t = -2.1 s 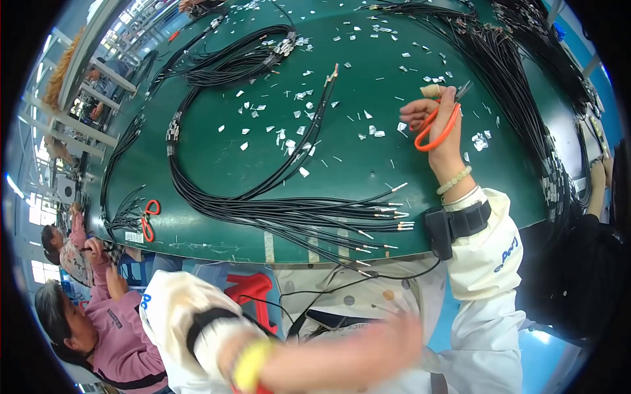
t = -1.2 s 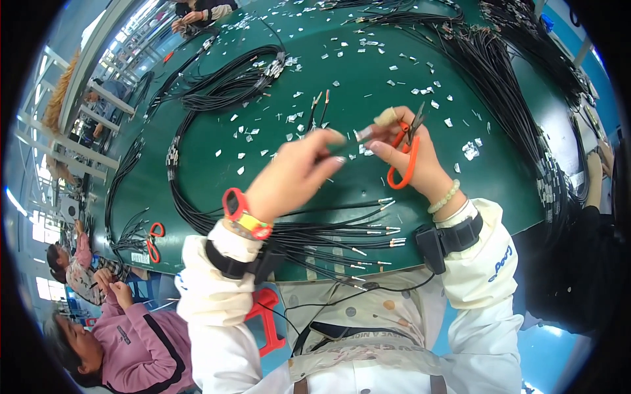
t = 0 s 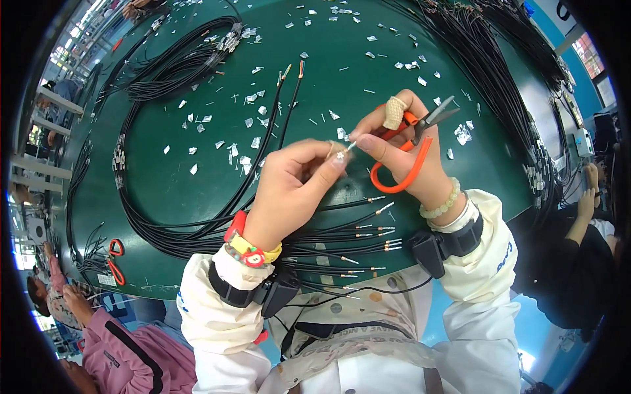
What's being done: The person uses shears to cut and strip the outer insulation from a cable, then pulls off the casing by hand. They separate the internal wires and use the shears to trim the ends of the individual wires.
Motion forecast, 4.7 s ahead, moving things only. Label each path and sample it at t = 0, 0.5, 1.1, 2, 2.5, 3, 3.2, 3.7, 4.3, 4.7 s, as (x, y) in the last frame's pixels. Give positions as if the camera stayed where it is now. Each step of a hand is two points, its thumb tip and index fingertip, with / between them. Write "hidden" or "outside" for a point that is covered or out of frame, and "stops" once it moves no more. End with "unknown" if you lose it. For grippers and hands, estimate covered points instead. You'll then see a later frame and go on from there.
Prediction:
orange-handled shears: (411, 144) (405, 151) (414, 157) (373, 193) (382, 192) (381, 156) (382, 157) (381, 162) (378, 160) (376, 160)
black cable: (342, 154) (340, 153) (343, 156) (336, 153) (333, 140) (338, 146) stops
left hand: (344, 155)/(343, 159) (344, 160)/(342, 155) (343, 166)/(344, 169) (332, 162)/(322, 160) (322, 154)/(316, 159) (323, 159)/(320, 159) (322, 163)/(321, 160) (321, 164)/(320, 162) unknown
right hand: (361, 139)/(392, 120) (359, 148)/(386, 127) (365, 149)/(401, 141) (334, 210)/(348, 175) (347, 209)/(348, 185) (385, 159)/(377, 120) (388, 159)/(377, 122) (387, 163)/(377, 129) stops

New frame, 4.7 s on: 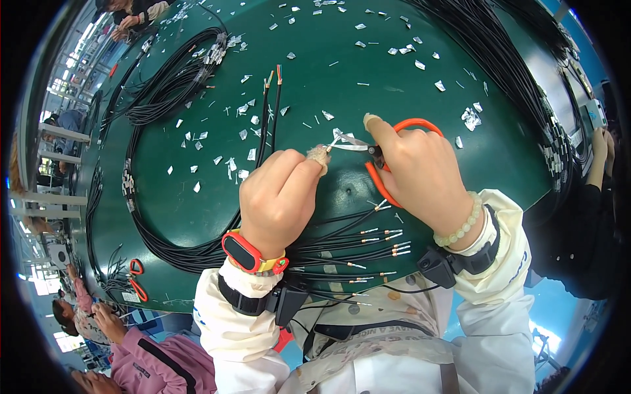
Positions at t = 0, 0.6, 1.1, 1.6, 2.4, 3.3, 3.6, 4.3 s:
orange-handled shears: (377, 154) (408, 140) (387, 158) (400, 155) (398, 164) (378, 151) stops
black cable: (328, 149) (346, 174) (344, 183) (332, 162) (351, 192) (334, 158) (325, 149) (321, 148)
left hand: (318, 160)/(312, 166) (326, 180)/(323, 181) (329, 188)/(332, 189) (329, 165)/(320, 168) (333, 195)/(336, 190) (332, 162)/(329, 162) (326, 155)/(330, 161) (318, 150)/(321, 148)
right hand: (387, 157)/(375, 125) (360, 158)/(381, 137) (349, 197)/(369, 162) (345, 162)/(379, 139) (368, 180)/(379, 158) (340, 147)/(366, 136) (337, 140)/(365, 135) (332, 151)/(353, 136)

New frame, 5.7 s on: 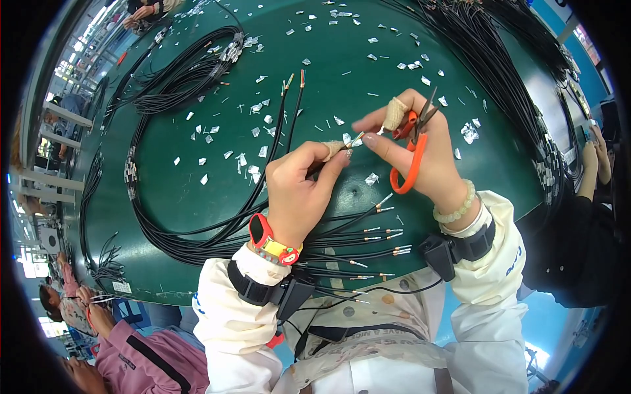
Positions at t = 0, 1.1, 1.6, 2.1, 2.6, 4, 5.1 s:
orange-handled shears: (414, 143) (407, 142) (403, 142) (391, 153) (373, 145) (366, 174) (413, 129)
black cable: (345, 148) (343, 148) (350, 158) (340, 159) (328, 133) (329, 137) (325, 141)
left hand: (339, 151)/(337, 147) (339, 154)/(347, 168) (344, 164)/(339, 163) (345, 158)/(344, 151) (323, 133)/(319, 133) (332, 137)/(331, 142) (316, 126)/(308, 130)
right hand: (367, 135)/(395, 126) (363, 137)/(391, 122) (363, 136)/(386, 122) (356, 147)/(379, 133) (342, 135)/(360, 125) (361, 133)/(346, 199) (417, 79)/(374, 99)

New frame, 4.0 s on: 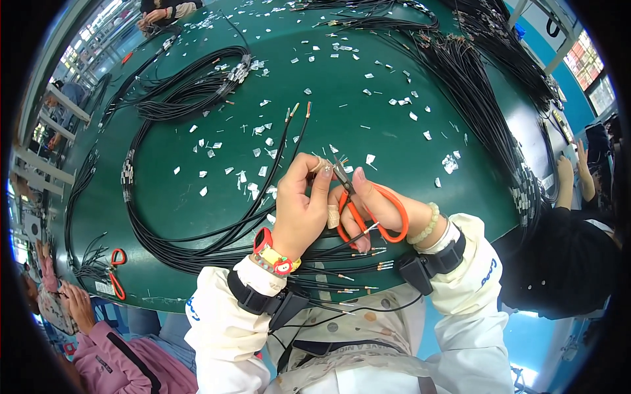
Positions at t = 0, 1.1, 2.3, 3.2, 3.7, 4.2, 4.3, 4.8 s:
orange-handled shears: (359, 202) (402, 164) (414, 191) (384, 219) (395, 169) (396, 174) (398, 174) (403, 169)
black cable: (353, 240) (353, 240) (347, 185) (352, 188) (343, 182) (339, 179) (341, 178) (335, 173)
left hand: (330, 168)/(328, 172) (316, 157)/(308, 159) (341, 190)/(342, 180) (348, 192)/(351, 186) (349, 182)/(346, 180) (347, 180)/(345, 174) (348, 181)/(347, 174) (349, 179)/(351, 175)
right hand: (357, 166)/(339, 224) (409, 120)/(369, 136) (366, 211)/(389, 192) (353, 211)/(375, 199) (359, 162)/(381, 156) (363, 166)/(382, 157) (363, 167)/(381, 157) (369, 156)/(391, 150)

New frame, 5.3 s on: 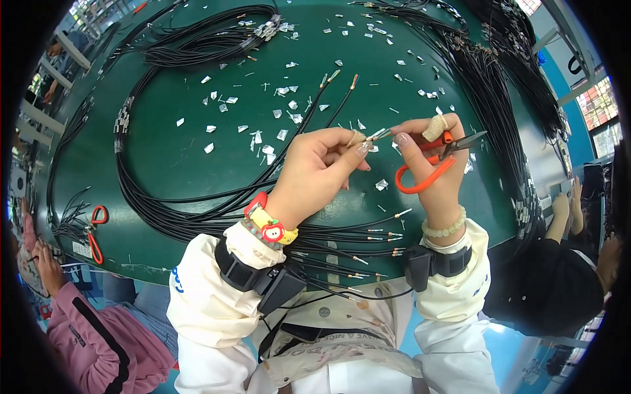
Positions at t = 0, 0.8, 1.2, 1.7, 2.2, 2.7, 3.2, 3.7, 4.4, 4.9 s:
orange-handled shears: (437, 156) (386, 191) (387, 187) (389, 191) (389, 162) (387, 163) (387, 159) (386, 159) (386, 161) (414, 163)
black cable: (370, 140) (359, 135) (364, 140) (373, 155) (353, 133) (357, 137) (355, 137) (354, 138) (349, 138) (362, 154)
left hand: (363, 141)/(370, 150) (352, 133)/(364, 151) (356, 140)/(366, 158) (365, 158)/(368, 158) (352, 140)/(354, 146) (359, 145)/(359, 150) (354, 145)/(356, 150) (353, 145)/(355, 149) (346, 147)/(344, 143) (351, 158)/(355, 150)
right hand: (400, 136)/(426, 134) (359, 190)/(382, 180) (358, 186)/(380, 176) (354, 189)/(375, 184) (367, 164)/(394, 146) (374, 162)/(391, 147) (379, 160)/(394, 144) (382, 158)/(392, 142) (390, 162)/(388, 146) (380, 157)/(410, 156)

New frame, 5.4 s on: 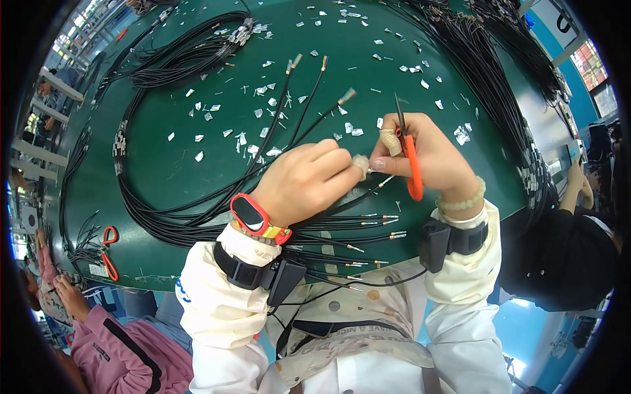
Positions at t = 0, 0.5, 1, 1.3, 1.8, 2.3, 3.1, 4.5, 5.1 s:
orange-handled shears: (408, 150) (394, 149) (396, 138) (401, 130) (359, 196) (395, 170) (404, 134) (397, 134) (394, 134)
black cable: (368, 170) (352, 138) (354, 143) (360, 151) hidden hidden (366, 126) (346, 124) (340, 121)
left hand: (346, 170)/(354, 162) (335, 147)/(341, 139) (344, 150)/(345, 144) (347, 156)/(348, 150) (353, 171)/(350, 169) (352, 157)/(351, 152) (354, 141)/(352, 137) (346, 131)/(349, 137) (339, 127)/(347, 138)
right hand: (375, 166)/(402, 149) (361, 164)/(382, 141) (368, 136)/(392, 149) (377, 117)/(402, 117) (323, 241)/(340, 236) (356, 160)/(381, 158) (371, 125)/(395, 120) (363, 122)/(391, 113) (358, 126)/(387, 117)

